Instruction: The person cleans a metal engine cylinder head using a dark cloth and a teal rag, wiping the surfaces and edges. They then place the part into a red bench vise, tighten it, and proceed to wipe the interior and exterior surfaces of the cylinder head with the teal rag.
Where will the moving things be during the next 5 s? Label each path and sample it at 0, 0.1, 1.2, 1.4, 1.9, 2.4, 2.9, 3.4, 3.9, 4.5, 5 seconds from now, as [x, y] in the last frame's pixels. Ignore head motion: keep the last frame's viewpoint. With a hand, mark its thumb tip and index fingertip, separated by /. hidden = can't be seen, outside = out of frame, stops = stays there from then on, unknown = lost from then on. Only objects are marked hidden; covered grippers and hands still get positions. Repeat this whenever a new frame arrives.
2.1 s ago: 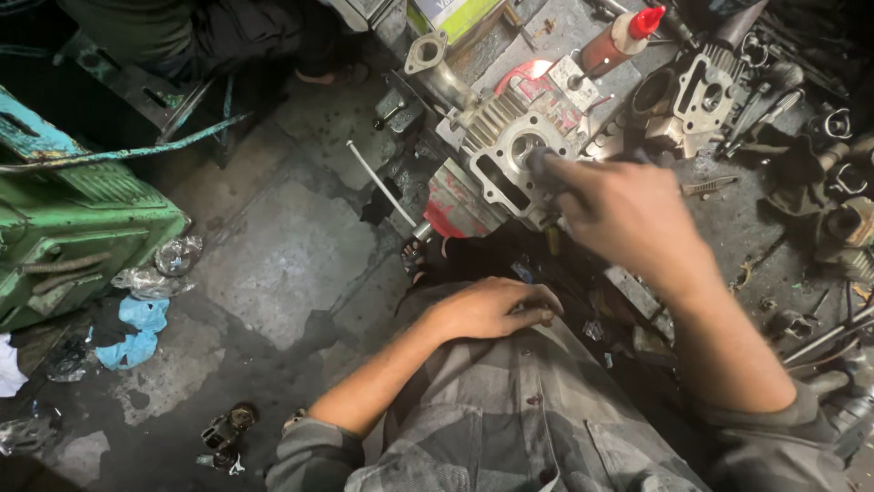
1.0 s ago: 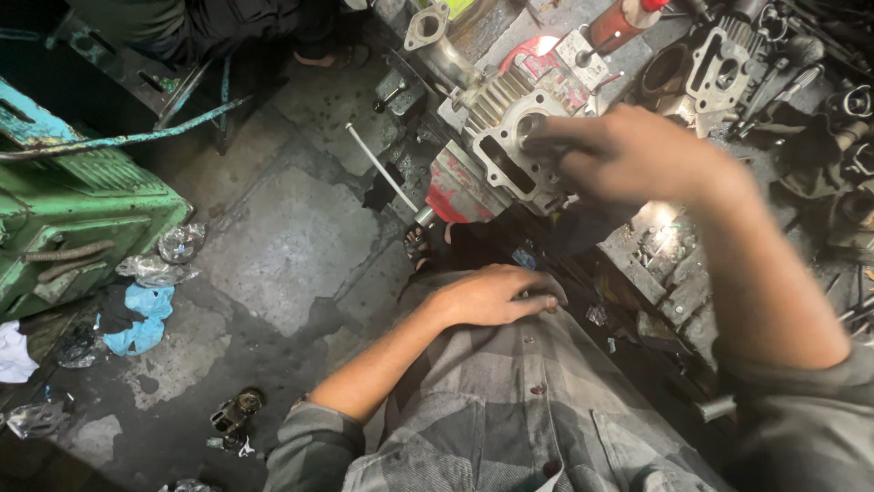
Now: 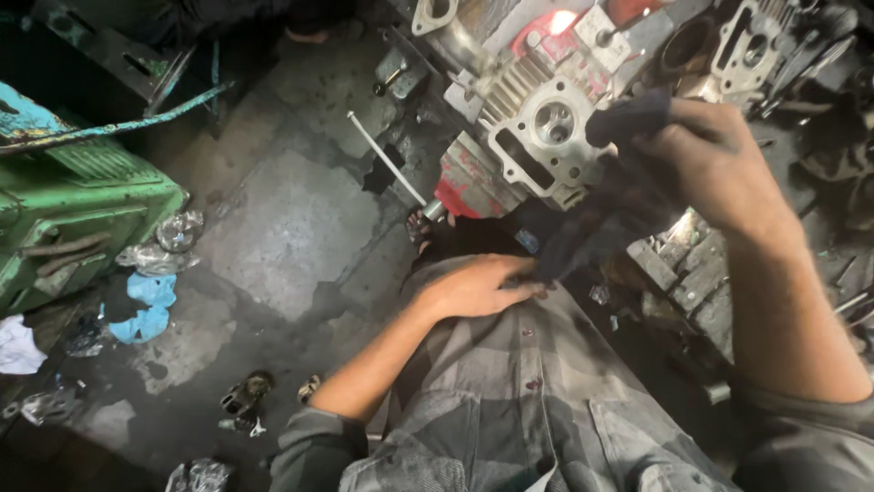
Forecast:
finned cylinder head with intake pipe: [538, 130] [538, 130] [538, 130] [538, 130] [538, 130] [543, 128] [541, 126] [540, 139] [537, 142] [511, 139] [535, 117]
dark cloth: [612, 191] [595, 166] [611, 204] [570, 153] [679, 181] [661, 202] [642, 233] [640, 221] [643, 210] [555, 221] [783, 201]
left hand: [538, 291]/[543, 280] [532, 289]/[544, 282] [527, 284]/[537, 275] [517, 275]/[528, 272] [468, 232]/[467, 222] [485, 120]/[438, 64] [474, 136]/[435, 82] [460, 179]/[425, 121] [446, 196]/[411, 131] [441, 152]/[397, 108] [411, 115]/[381, 85]
right hand: [654, 147]/[616, 133] [619, 166]/[602, 156] [631, 183]/[611, 143] [607, 161]/[580, 132] [688, 164]/[672, 147] [577, 229]/[623, 216] [567, 221]/[596, 185] [580, 203]/[609, 174] [589, 183]/[590, 151] [587, 226]/[605, 199] [859, 208]/outside

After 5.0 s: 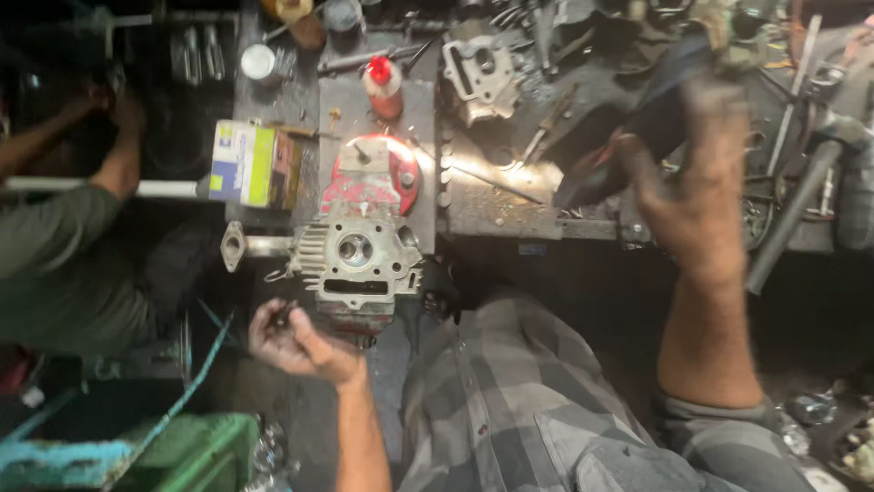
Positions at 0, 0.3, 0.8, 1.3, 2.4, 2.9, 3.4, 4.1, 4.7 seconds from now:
dark cloth: [635, 123] [647, 108] stops
teal rag: hidden hidden hidden hidden hidden [543, 253] [532, 466] [504, 368] [515, 273]
left hand: [294, 312]/[261, 311] [355, 365]/[339, 376] [544, 408]/[558, 410] [596, 453]/[563, 443] [593, 442]/[549, 440] [556, 444]/[534, 438] [539, 452]/[525, 425] [480, 350]/[472, 348] [518, 335]/[522, 319]
right hand: [614, 149]/[668, 84] [643, 247]/[664, 212] [593, 411]/[572, 367] [653, 430]/[643, 400] unknown

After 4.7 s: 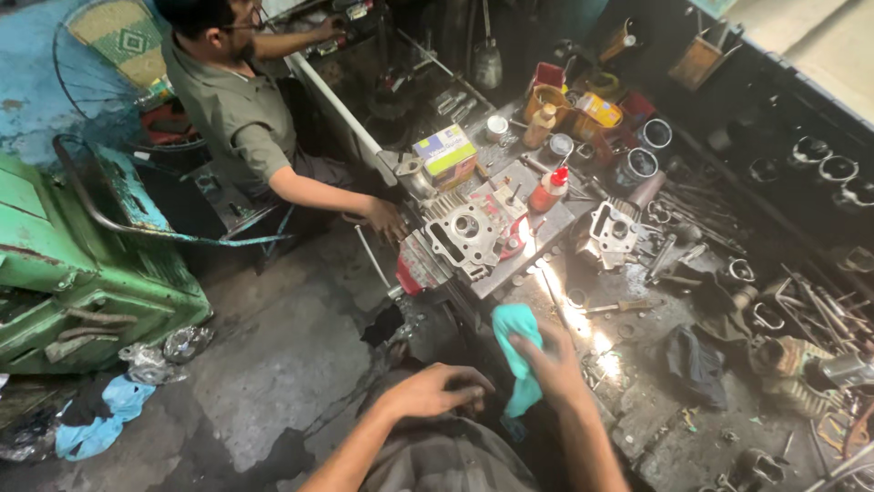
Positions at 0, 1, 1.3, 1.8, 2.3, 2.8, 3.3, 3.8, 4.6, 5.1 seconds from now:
teal rag: [518, 348] [490, 245] [480, 242] [480, 243] [451, 352] [466, 352] [501, 246] [496, 247] [553, 360] [561, 384]
left hand: [478, 392]/[489, 389] [456, 339]/[471, 339] [456, 331]/[473, 332] [435, 325]/[448, 325] [406, 320]/[417, 304] [431, 349]/[438, 338] [442, 341]/[452, 340] [435, 337]/[441, 337] [519, 334]/[532, 321] [515, 202]/[525, 189]
right hand: [512, 339]/[508, 320] [491, 254]/[478, 240] [505, 261]/[490, 245] [504, 260]/[493, 246] [463, 359]/[459, 349] [530, 345]/[524, 345] [489, 278]/[490, 259] [507, 269]/[502, 254] [592, 396]/[586, 386] [651, 420]/[609, 372]

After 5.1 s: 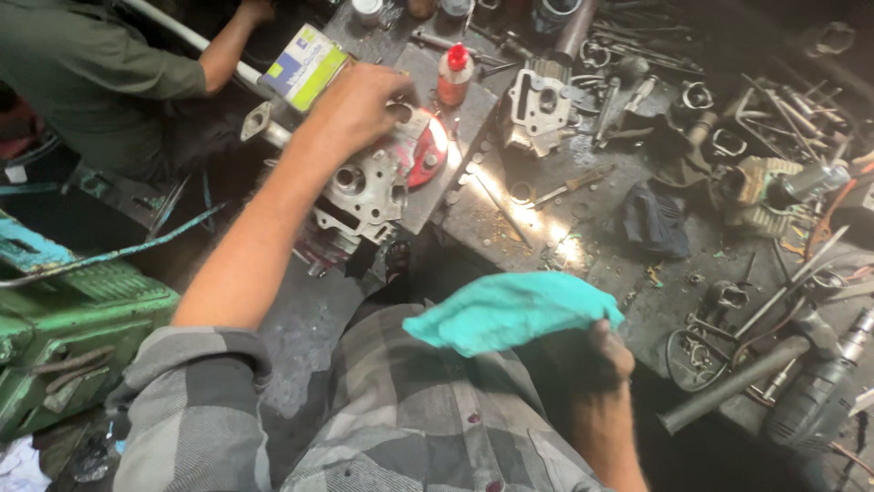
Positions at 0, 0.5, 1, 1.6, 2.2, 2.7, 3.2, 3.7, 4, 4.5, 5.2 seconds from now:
teal rag: [512, 310] [523, 239] [502, 219] [516, 213] [475, 256] [447, 264] [451, 294] [444, 335] [505, 330] hidden hidden
engine valve: [404, 109] [533, 260] [514, 242] [515, 302] [465, 277] [465, 270] [428, 284] [410, 333] [372, 317] [412, 345] [376, 309]
left hand: [408, 115]/[413, 93] [521, 305]/[522, 297] [518, 274]/[518, 268] [482, 320]/[487, 334] [458, 308]/[451, 306] [459, 320]/[466, 318] [399, 317]/[431, 301] [393, 340]/[407, 318] [347, 322]/[359, 298] [396, 354]/[404, 333] [334, 304]/[333, 281]
right hand: [606, 324]/[560, 280] [570, 272]/[522, 238] [535, 252]/[520, 242] [586, 221]/[550, 201] [442, 298]/[453, 280] [454, 304]/[454, 289] [444, 305]/[436, 285] [448, 361]/[439, 346] [507, 348]/[509, 328] [589, 307]/[595, 309] [410, 314]/[390, 273]

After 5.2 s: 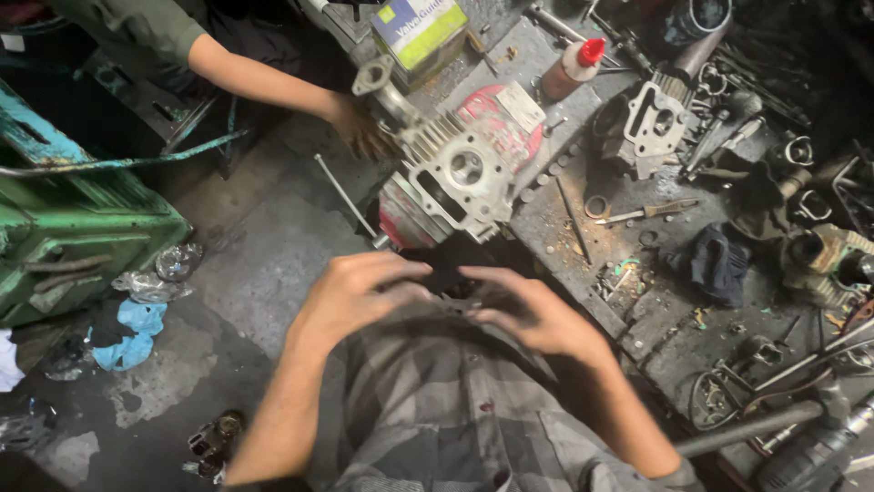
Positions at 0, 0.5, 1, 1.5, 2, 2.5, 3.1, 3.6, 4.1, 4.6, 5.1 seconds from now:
finned cylinder head with intake pipe: [455, 174] [455, 174] [455, 174] [455, 174] [455, 174] [455, 174] [463, 165] [461, 163] [461, 156] [456, 175] [445, 195]
engine valve: [451, 302] [538, 173] [484, 160] [471, 160] [470, 161] [472, 160] hidden hidden hidden hidden hidden
metal vise handle: [347, 198] [347, 198] [353, 200] [356, 205] [359, 208] [360, 211] [359, 214] [359, 213] [359, 219] [360, 220] [341, 239]
left hand: [415, 290]/[416, 265] [366, 184]/[364, 160] [371, 169]/[356, 179] [367, 163]/[352, 180] [369, 160]/[363, 167] [370, 159]/[365, 161] [358, 148]/[351, 176] [361, 148]/[350, 173] [371, 175]/[356, 176] [346, 223]/[343, 207] [330, 240]/[334, 238]
right hand: [482, 314]/[470, 268] [542, 190]/[563, 185] [489, 174]/[494, 151] [499, 174]/[470, 153] [525, 172]/[470, 152] [525, 176]/[486, 159] [466, 228]/[525, 125] [466, 222]/[507, 147] [468, 217]/[515, 147] [461, 242]/[521, 140] [444, 267]/[506, 153]

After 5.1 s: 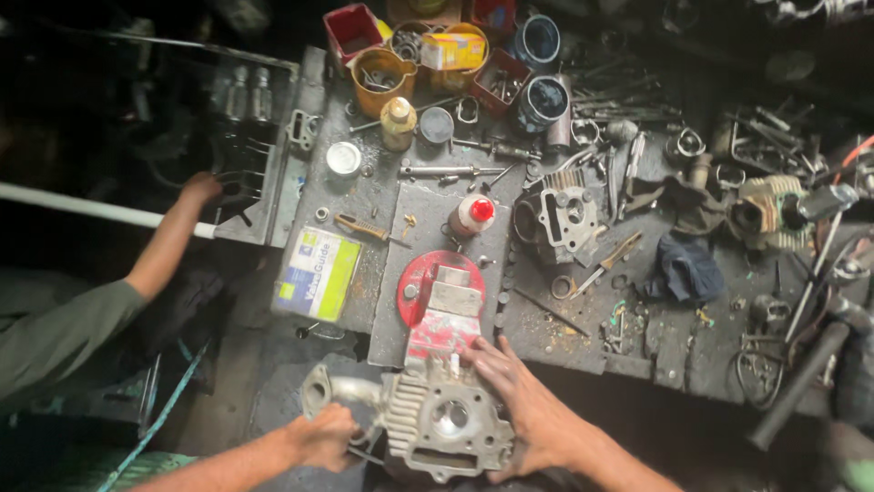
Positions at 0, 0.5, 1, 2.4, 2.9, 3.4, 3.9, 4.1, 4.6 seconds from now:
finned cylinder head with intake pipe: [447, 421] [456, 427] [447, 405] [649, 344] [624, 338] [607, 331] [614, 334] [619, 337] [612, 334]
engine valve: hidden hidden hidden hidden hidden hidden [755, 319] outside hidden
metal vise handle: [363, 454] hidden hidden outside stops
left hand: [353, 459]/[355, 450] [396, 453]/[395, 441] [437, 396]/[436, 400] [616, 416]/[596, 394] [619, 375]/[576, 355] [607, 373]/[572, 351] [611, 376]/[570, 352] [619, 384]/[556, 350] [630, 388]/[586, 331]
right hand: [487, 483]/[477, 361] [498, 491]/[485, 369] [486, 448]/[481, 349] [612, 374]/[674, 372] [641, 381]/[668, 357] [640, 363]/[645, 344] [787, 329]/[783, 316] outside [644, 325]/[624, 321]

